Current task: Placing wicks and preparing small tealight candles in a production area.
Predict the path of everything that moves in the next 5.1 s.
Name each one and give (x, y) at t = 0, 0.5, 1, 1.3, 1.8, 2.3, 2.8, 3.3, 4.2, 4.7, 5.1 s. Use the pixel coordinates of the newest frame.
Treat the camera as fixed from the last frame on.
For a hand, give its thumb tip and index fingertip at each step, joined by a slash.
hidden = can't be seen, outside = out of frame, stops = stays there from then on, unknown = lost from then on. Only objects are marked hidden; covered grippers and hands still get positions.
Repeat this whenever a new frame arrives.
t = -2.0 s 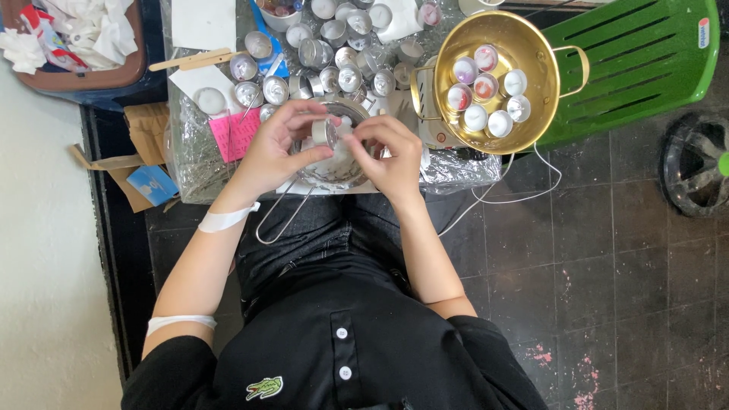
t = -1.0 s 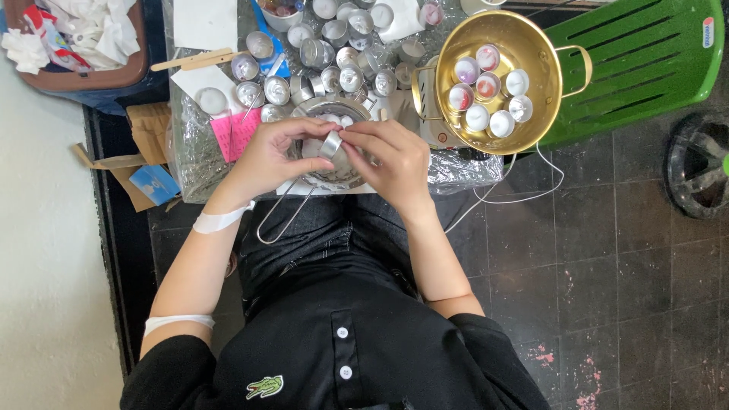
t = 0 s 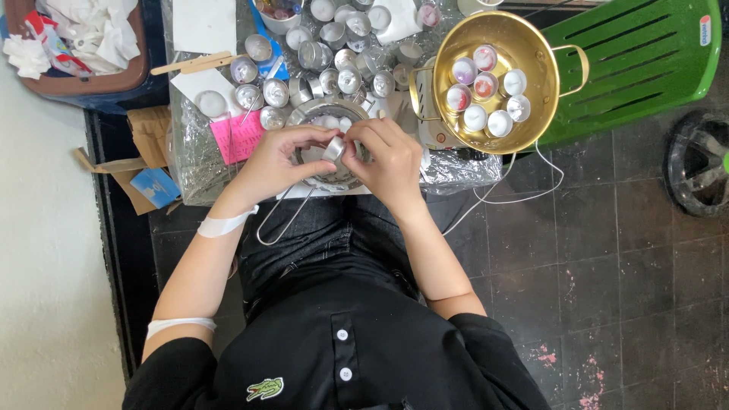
metal tealight cup with pale blue wax: (334, 149) (323, 148) (322, 146) (330, 150) (330, 154) (393, 163) (394, 172) (365, 140) (448, 122) (525, 38) (511, 31)
left hand: (332, 170)/(337, 137) (336, 165)/(327, 132) (323, 164)/(325, 113) (330, 172)/(323, 118) (319, 167)/(312, 134) (346, 174)/(343, 162) (372, 179)/(377, 169) (348, 145)/(341, 135) (317, 141)/(313, 134) stops
right hand: (349, 141)/(351, 137) (351, 144)/(351, 137) (335, 169)/(330, 152) (342, 166)/(343, 157) (346, 170)/(347, 162) (410, 168)/(404, 165) (403, 172)/(399, 170) (382, 147)/(377, 142) (467, 147)/(466, 134) (528, 44)/(533, 43) (512, 39)/(520, 37)

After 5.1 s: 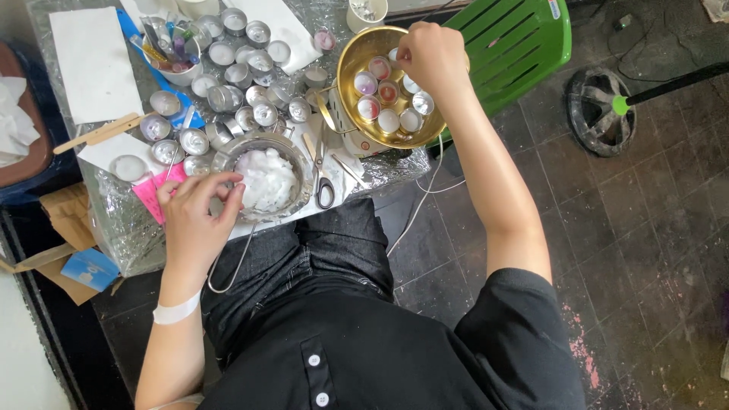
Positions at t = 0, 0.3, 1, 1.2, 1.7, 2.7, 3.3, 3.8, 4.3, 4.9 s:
metal tealight cup with pale blue wax: (396, 56) (396, 65) (393, 71) stops
metal tealight cup with white wax residue: (423, 102) (423, 102) (423, 102) (423, 102) (423, 102) (423, 102) (419, 109) (424, 95) (424, 89) (391, 91)
left hand: (242, 189)/(240, 182) (242, 191)/(240, 184) (228, 190)/(233, 181) (236, 199)/(235, 192) (227, 193)/(233, 182) (232, 197)/(228, 169) (239, 190)/(238, 167) (240, 189)/(240, 170) (240, 190)/(239, 172) (238, 192)/(234, 173)
right hand: (399, 62)/(405, 59) (394, 63)/(396, 57) (352, 187)/(346, 180) (317, 205)/(300, 194) (248, 193)/(242, 183) (414, 99)/(418, 88) (428, 107)/(428, 103) (437, 86)/(438, 85) (435, 81)/(440, 81) (399, 87)/(406, 86)

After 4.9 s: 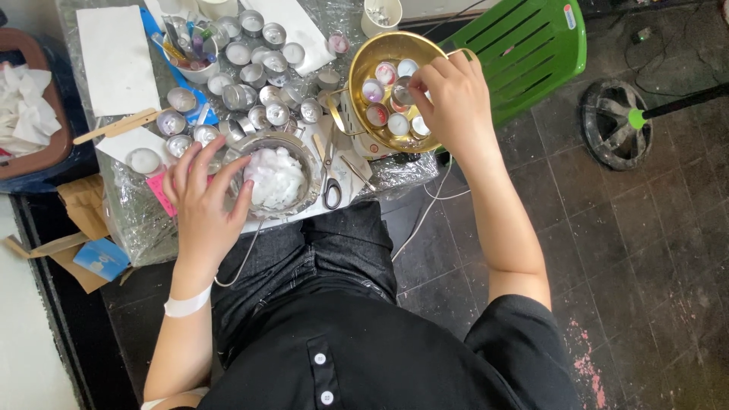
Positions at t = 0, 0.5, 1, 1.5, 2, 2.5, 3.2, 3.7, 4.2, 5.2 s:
metal tealight cup with white wax residue: (406, 91) (299, 148) (257, 170) (260, 174) (261, 170) (262, 160) (263, 159) (267, 157) (257, 163) (257, 164)
left hand: (251, 184)/(248, 165) (255, 190)/(245, 165) (271, 207)/(244, 163) (271, 205)/(243, 162) (271, 206)/(241, 164) (269, 208)/(228, 156) (272, 210)/(228, 155) (271, 210)/(229, 156) (274, 195)/(239, 146) (269, 185)/(252, 151)
right hand: (412, 88)/(420, 87) (321, 152)/(320, 144) (282, 169)/(279, 163) (283, 173)/(282, 167) (283, 168)/(281, 166) (284, 160)/(279, 155) (284, 158)/(277, 155) (289, 158)/(278, 150) (272, 163)/(274, 157) (275, 163)/(274, 156)

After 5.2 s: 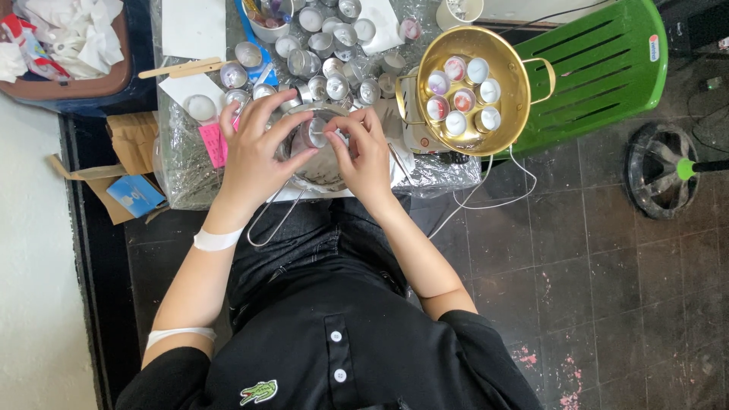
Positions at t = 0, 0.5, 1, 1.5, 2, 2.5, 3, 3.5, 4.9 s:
metal tealight cup with white wax residue: (316, 132) (316, 132) (316, 137) (292, 128) (281, 143) (243, 169) (251, 173) hidden (279, 121)
left hand: (317, 155)/(308, 117) (315, 154)/(308, 119) (317, 159)/(311, 124) (297, 151)/(282, 119) (286, 165)/(274, 135) (253, 186)/(236, 163) (260, 191)/(241, 162) (252, 189)/(235, 175) (288, 136)/(267, 100)
right hand: (328, 134)/(330, 127) (327, 137)/(330, 128) (326, 142)/(325, 132) (388, 168)/(394, 159) (391, 171)/(398, 158) (389, 170)/(392, 162) (341, 165)/(344, 153) (208, 149)/(208, 148) (324, 142)/(327, 131)

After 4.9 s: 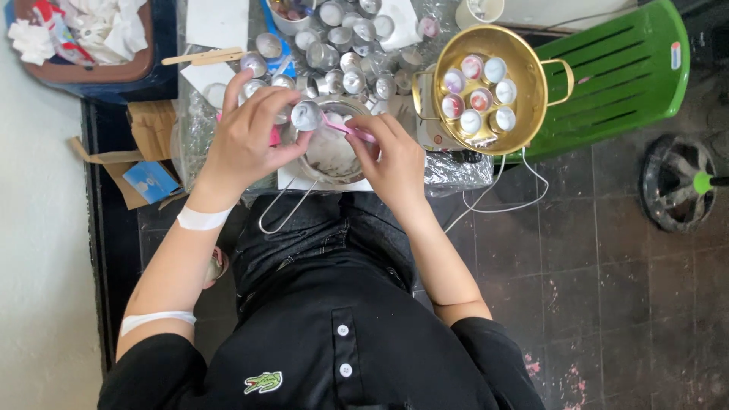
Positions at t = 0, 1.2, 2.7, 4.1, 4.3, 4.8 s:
metal tealight cup with white wax residue: (305, 115) (340, 130) (333, 129) stops
left hand: (312, 131)/(295, 93) (335, 154)/(328, 93) (323, 131)/(336, 110) (324, 123)/(334, 107) (323, 118)/(334, 105) (319, 116)/(336, 108)
right hand: (347, 137)/(351, 126) (381, 136)/(372, 115) (361, 140)/(364, 131) (359, 138)/(364, 130) stops

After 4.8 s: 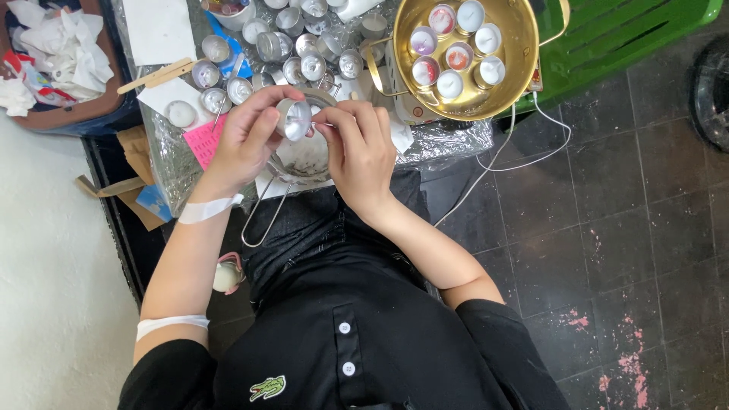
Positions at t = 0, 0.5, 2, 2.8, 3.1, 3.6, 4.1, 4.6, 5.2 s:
metal tealight cup with white wax residue: (294, 120) (290, 119) (269, 109) (275, 105) (262, 102) (258, 103) (268, 108) (274, 113) (260, 108)
thin pink stick tool: (316, 123) (307, 120) (292, 115) (296, 120) (284, 116) (275, 116) (280, 118) (284, 118) (304, 117)
left hand: (272, 110)/(295, 95) (269, 112)/(292, 97) (235, 83)/(276, 95) (244, 83)/(277, 88) (226, 83)/(259, 85) (218, 83)/(258, 86) (233, 80)/(273, 90) (258, 86)/(287, 102) (224, 68)/(281, 99)
right hand: (320, 122)/(321, 115) (317, 121)/(318, 114) (300, 117)/(303, 103) (298, 127)/(307, 118) (286, 122)/(291, 113) (284, 118)/(285, 110) (296, 115)/(294, 108) (298, 116)/(295, 110) (320, 115)/(314, 112)

